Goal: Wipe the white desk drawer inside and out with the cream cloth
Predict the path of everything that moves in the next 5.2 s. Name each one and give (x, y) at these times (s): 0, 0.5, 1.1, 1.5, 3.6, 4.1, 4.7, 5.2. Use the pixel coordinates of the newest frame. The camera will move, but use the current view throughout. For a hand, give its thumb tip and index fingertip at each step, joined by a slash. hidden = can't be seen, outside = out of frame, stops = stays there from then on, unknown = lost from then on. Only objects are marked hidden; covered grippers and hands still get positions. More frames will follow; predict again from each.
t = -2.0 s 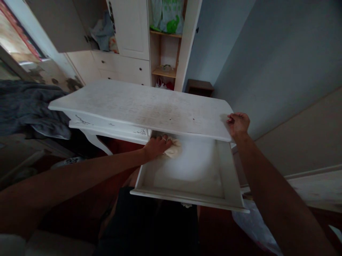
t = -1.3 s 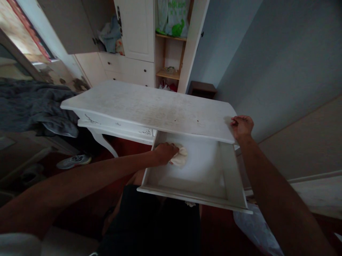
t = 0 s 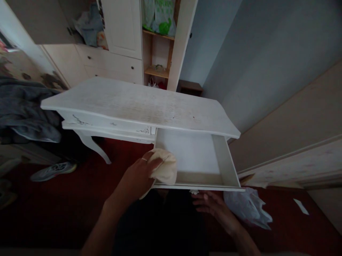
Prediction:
cream cloth: (163, 167) (203, 185) (237, 162) (231, 147) hidden (151, 143) (143, 165) (141, 187)
left hand: (149, 175)/(162, 159) (198, 193)/(203, 179) (235, 160)/(236, 156) (228, 147)/(224, 141) unknown

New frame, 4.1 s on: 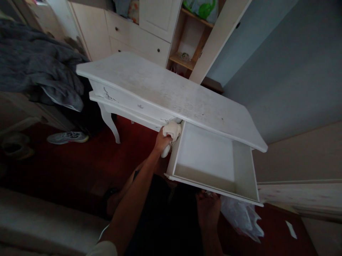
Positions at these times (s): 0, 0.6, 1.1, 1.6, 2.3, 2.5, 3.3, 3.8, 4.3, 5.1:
cream cloth: (172, 134) (162, 153) (163, 175) (162, 180) (160, 185) (165, 193) (197, 192) (205, 198) (243, 205) (259, 218)
left hand: (170, 138)/(171, 130) (164, 161)/(162, 155) (167, 182)/(159, 169) unknown
right hand: (211, 191)/(210, 193) (211, 191)/(211, 189) (219, 191)/(216, 194) (214, 191)/(211, 191) (213, 190)/(209, 191) (213, 191)/(208, 191) (192, 206)/(203, 191) (211, 206)/(215, 198) (255, 210)/(255, 204) (273, 224)/(276, 223)

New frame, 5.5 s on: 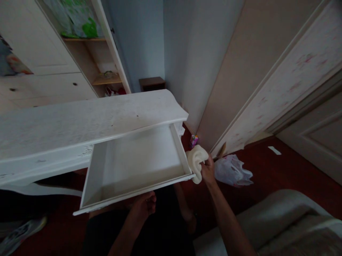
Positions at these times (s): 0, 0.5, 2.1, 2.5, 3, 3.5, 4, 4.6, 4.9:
cream cloth: (197, 161) (180, 138) (189, 176) (191, 165) (190, 161) (178, 158) (160, 141) (142, 159) (130, 151)
white desk drawer: (137, 164) (140, 164) (139, 164) (139, 154) (141, 143) (142, 140) (137, 140) stops
left hand: (155, 192)/(153, 195) (152, 194)/(151, 194) (155, 189)/(154, 195) (150, 169)/(153, 176) (145, 143)/(147, 146) (143, 135)/(146, 138) (73, 126)/(75, 129) (73, 127)/(73, 131) (72, 127)/(72, 132)
right hand: (197, 158)/(199, 153) (182, 132)/(177, 126) (182, 160)/(181, 163) (193, 153)/(192, 154) (194, 152)/(194, 150) (180, 146)/(182, 145) (161, 131)/(168, 130) (141, 146)/(145, 146) (132, 140)/(139, 139)

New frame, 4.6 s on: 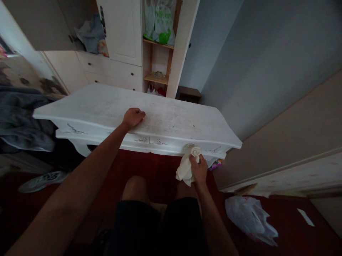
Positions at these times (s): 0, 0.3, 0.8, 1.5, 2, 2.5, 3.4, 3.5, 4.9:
cream cloth: (188, 166) (180, 154) (153, 152) (151, 155) (183, 159) (189, 154) (221, 131) (221, 118) (203, 123)
right hand: (192, 154)/(191, 155) (187, 145)/(189, 146) (153, 149)/(156, 143) (153, 153)/(152, 143) (184, 157)/(184, 146) (195, 154)/(188, 145) (230, 131)/(236, 120) (223, 119)/(234, 104) (232, 117)/(231, 122)

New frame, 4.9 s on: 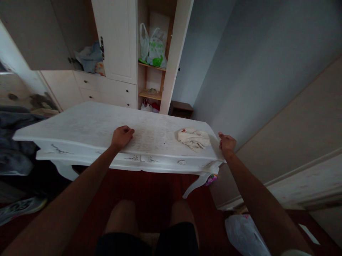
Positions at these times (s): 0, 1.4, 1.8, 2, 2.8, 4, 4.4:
left hand: (133, 131)/(132, 136) (132, 129)/(130, 133) (131, 128)/(128, 133) (127, 129)/(126, 133) (180, 171)/(177, 173) (181, 161)/(184, 166) (182, 165)/(186, 172)

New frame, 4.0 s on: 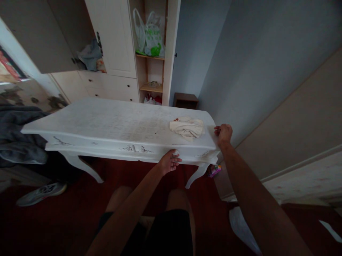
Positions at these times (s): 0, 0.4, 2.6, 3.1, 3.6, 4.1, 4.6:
white desk drawer: (174, 152) (175, 155) hidden hidden (173, 183) stops
right hand: (220, 124)/(220, 126) (220, 123)/(222, 126) (220, 124)/(221, 127) (221, 125)/(222, 127) (219, 125)/(221, 127) (217, 127)/(220, 127) (214, 128)/(217, 128)

